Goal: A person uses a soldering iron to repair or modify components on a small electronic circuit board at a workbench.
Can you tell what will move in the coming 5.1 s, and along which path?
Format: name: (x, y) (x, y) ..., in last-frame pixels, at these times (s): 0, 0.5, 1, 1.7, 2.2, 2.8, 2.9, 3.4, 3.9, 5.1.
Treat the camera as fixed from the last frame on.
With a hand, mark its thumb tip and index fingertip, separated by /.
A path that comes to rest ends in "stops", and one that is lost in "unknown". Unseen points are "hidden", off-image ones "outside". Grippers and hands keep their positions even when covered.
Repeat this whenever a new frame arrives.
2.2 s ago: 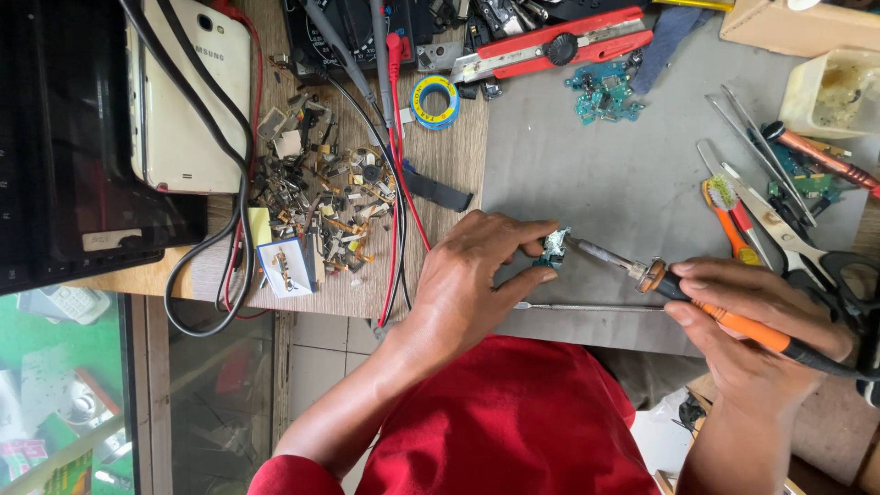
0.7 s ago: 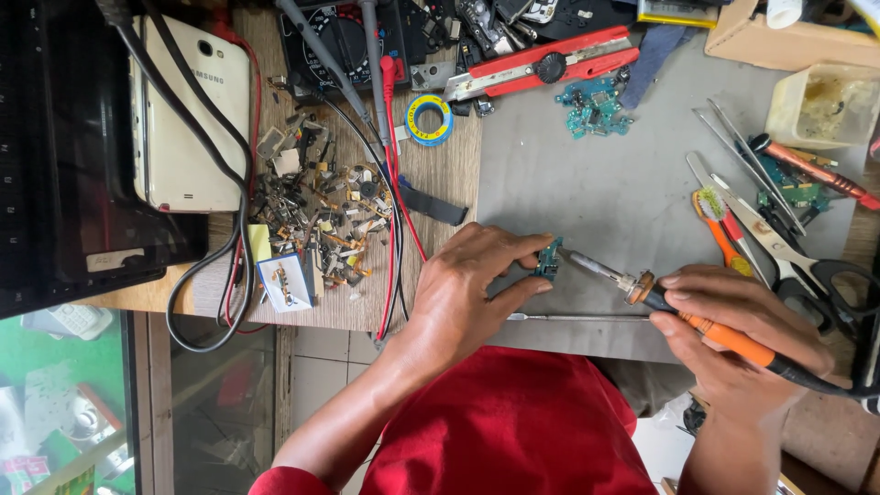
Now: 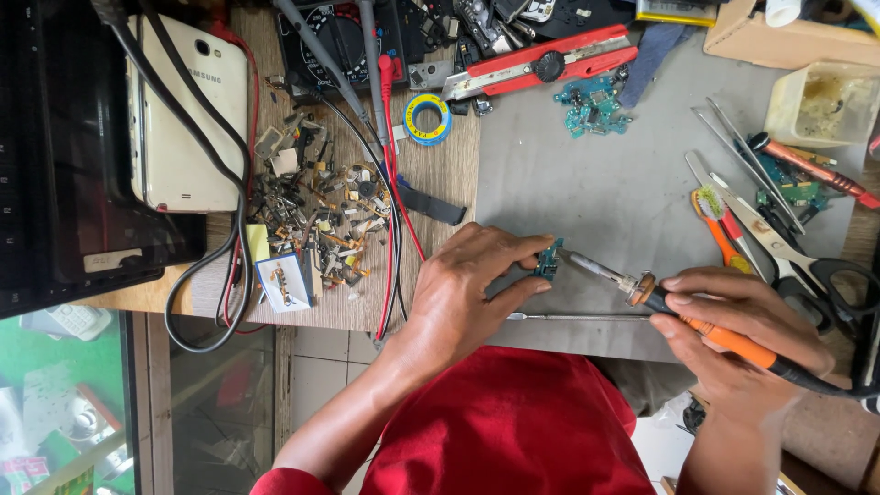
left hand: (548, 283)/(550, 241) (547, 283)/(550, 243) (535, 281)/(549, 244) stops

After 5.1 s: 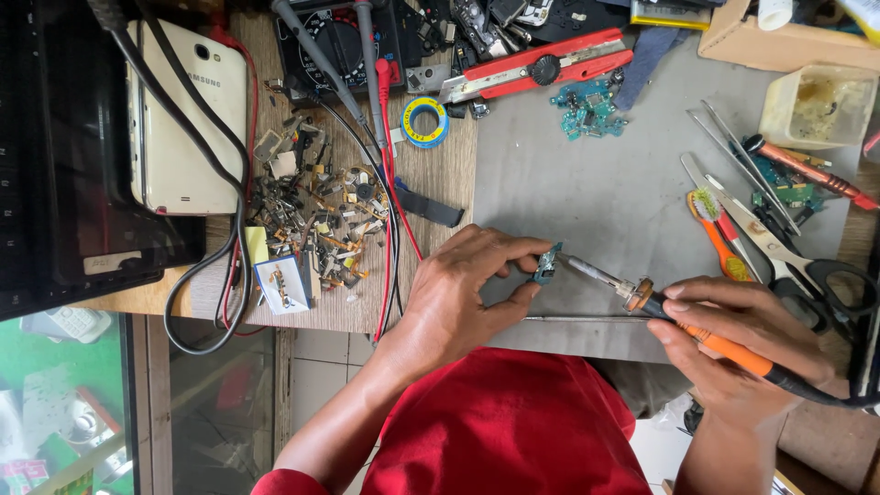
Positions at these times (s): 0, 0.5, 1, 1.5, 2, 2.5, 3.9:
left hand: (531, 284)/(548, 249) (531, 284)/(548, 250) (533, 285)/(550, 249) (534, 285)/(551, 250) (534, 287)/(544, 240) (532, 291)/(505, 271) (535, 286)/(510, 285)

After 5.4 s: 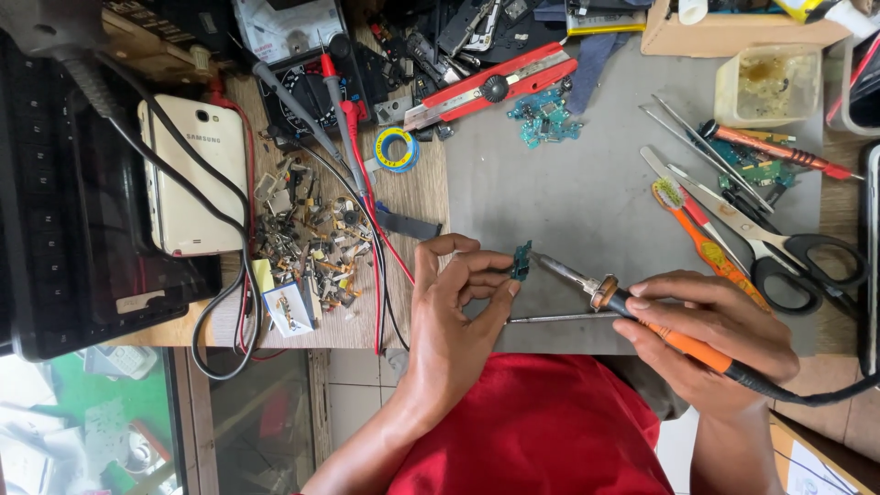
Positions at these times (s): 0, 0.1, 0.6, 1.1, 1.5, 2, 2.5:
small teal circuit board: (521, 261) (521, 261) (518, 261) (550, 255) (565, 261) (527, 269) (532, 265)
orange-handled soldering iron: (639, 313) (638, 313) (661, 302) (672, 304) (685, 302) (678, 308) (655, 315)
left hand: (510, 286)/(509, 264) (511, 286)/(509, 263) (510, 284)/(502, 254) (540, 285)/(525, 243) (552, 292)/(536, 244) (511, 287)/(519, 260) (517, 287)/(522, 258)
right hand: (612, 319)/(638, 305) (611, 318)/(635, 305) (635, 295)/(659, 291) (647, 298)/(668, 286) (660, 300)/(680, 282) (664, 305)/(681, 295) (633, 311)/(652, 303)

